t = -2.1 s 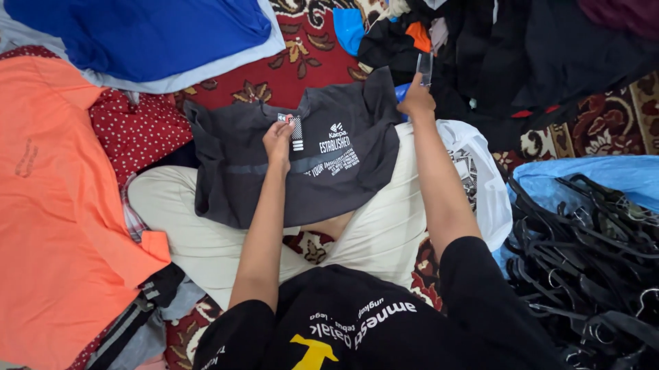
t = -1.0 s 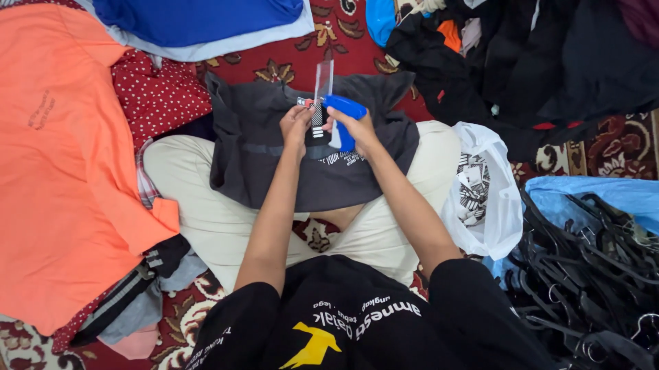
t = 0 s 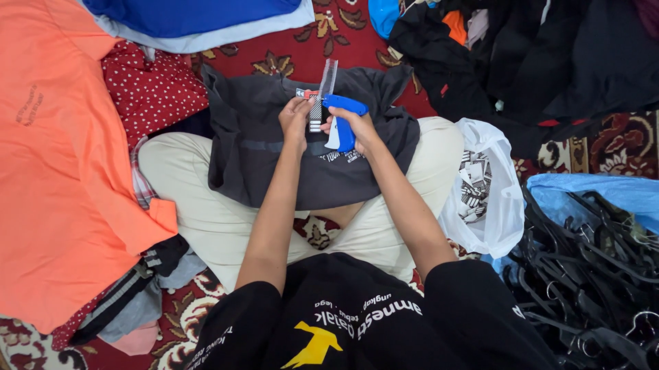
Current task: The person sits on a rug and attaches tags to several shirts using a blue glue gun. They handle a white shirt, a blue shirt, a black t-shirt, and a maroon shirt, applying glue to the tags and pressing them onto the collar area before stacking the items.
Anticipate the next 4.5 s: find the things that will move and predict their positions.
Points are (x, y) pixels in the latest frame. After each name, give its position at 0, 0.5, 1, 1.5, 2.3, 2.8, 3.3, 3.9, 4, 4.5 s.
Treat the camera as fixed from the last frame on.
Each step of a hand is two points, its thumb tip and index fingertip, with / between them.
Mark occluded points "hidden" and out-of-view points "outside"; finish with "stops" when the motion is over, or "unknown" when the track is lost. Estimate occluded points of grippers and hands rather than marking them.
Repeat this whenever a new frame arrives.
blue tagging gun: (343, 108) (343, 107) (341, 106) (341, 106) (329, 111) stops
right hand: (330, 109)/(335, 112) (328, 111)/(332, 111) (328, 110)/(329, 112) (328, 107)/(326, 108) (316, 117)/(321, 97) (316, 117)/(324, 105) (314, 115)/(324, 112) (312, 112)/(323, 123) stops

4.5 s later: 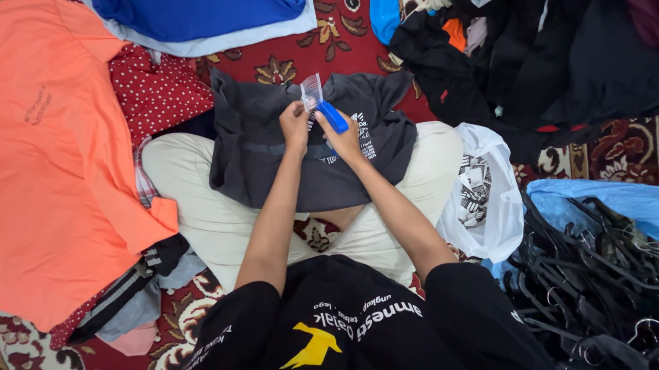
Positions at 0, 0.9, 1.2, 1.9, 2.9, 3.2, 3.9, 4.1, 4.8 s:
blue tagging gun: (331, 116) (335, 114) (369, 95) (454, 94) (447, 99) stops
black-and-white striped tag: (310, 121) (302, 112) (307, 116) (308, 118) (313, 120) (309, 116) (322, 76) stops
left hand: (312, 106)/(310, 103) (298, 100)/(293, 97) (303, 101)/(295, 96) (299, 100)/(293, 95) (299, 97)/(295, 95) (294, 97)/(294, 93) (253, 131)/(230, 92) (233, 105)/(239, 85) (238, 113)/(208, 91)
right hand: (315, 112)/(323, 126) (319, 112)/(331, 123) (360, 94)/(377, 88) (455, 107)/(471, 95) (316, 123)/(316, 105) (320, 115)/(319, 108) (376, 117)/(398, 104) (385, 85)/(396, 80) (382, 107)/(398, 114)

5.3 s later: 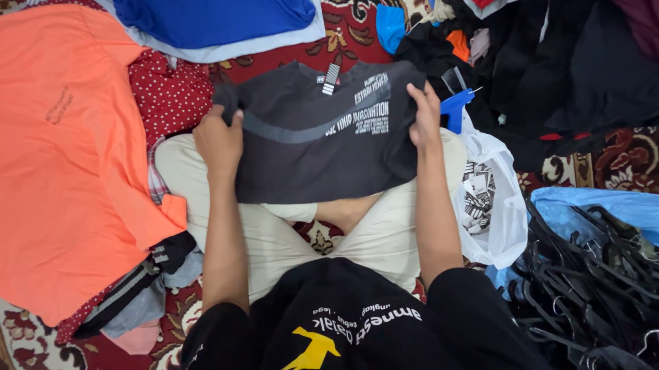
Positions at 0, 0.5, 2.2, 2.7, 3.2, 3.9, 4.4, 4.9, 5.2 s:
dark grey printed t-shirt: (319, 136) (323, 144) outside outside outside stops
left hand: (239, 116)/(224, 111) (282, 179)/(267, 171) outside (121, 11)/(115, 9) (192, 50)/(194, 43) (232, 78)/(232, 76) (274, 80)/(266, 79) (380, 111)/(370, 116) (470, 120)/(459, 127)
right hand: (409, 86)/(414, 76) (391, 133)/(390, 132) outside (321, 5)/outside (319, 62)/(312, 40) (343, 107)/(345, 91) (416, 84)/(410, 87) (621, 68)/(622, 63) (624, 68)/(656, 52)

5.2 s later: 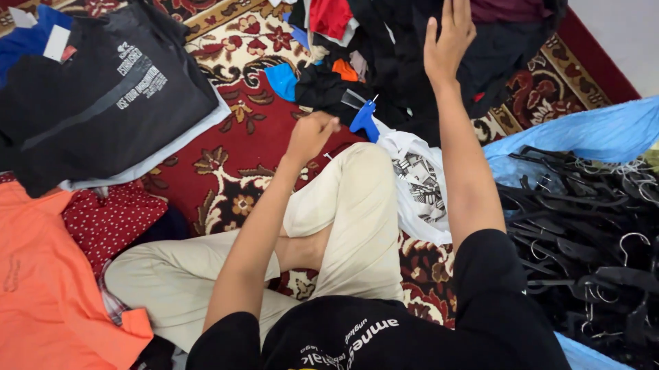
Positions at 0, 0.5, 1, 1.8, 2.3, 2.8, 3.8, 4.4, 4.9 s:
maroon shirt: (499, 10) (438, 29) (391, 55) (292, 106) (208, 162) (171, 160) (224, 195) (238, 197) (246, 194)
left hand: (334, 123)/(334, 131) (363, 61)/(379, 62) (320, 74)/(327, 59) (218, 113)/(218, 89) (120, 179)/(117, 168) (76, 183)/(36, 173) (165, 262)/(170, 251) (222, 207)/(208, 195) (247, 191)/(235, 166)
right hand: (432, 21)/outside (390, 69)/(386, 63) (423, 42)/(451, 19) (366, 44)/(365, 47) (301, 95)/(298, 90) (287, 63)/(279, 48) (328, 168)/(322, 158) (273, 162)/(271, 151) (242, 148)/(238, 139)

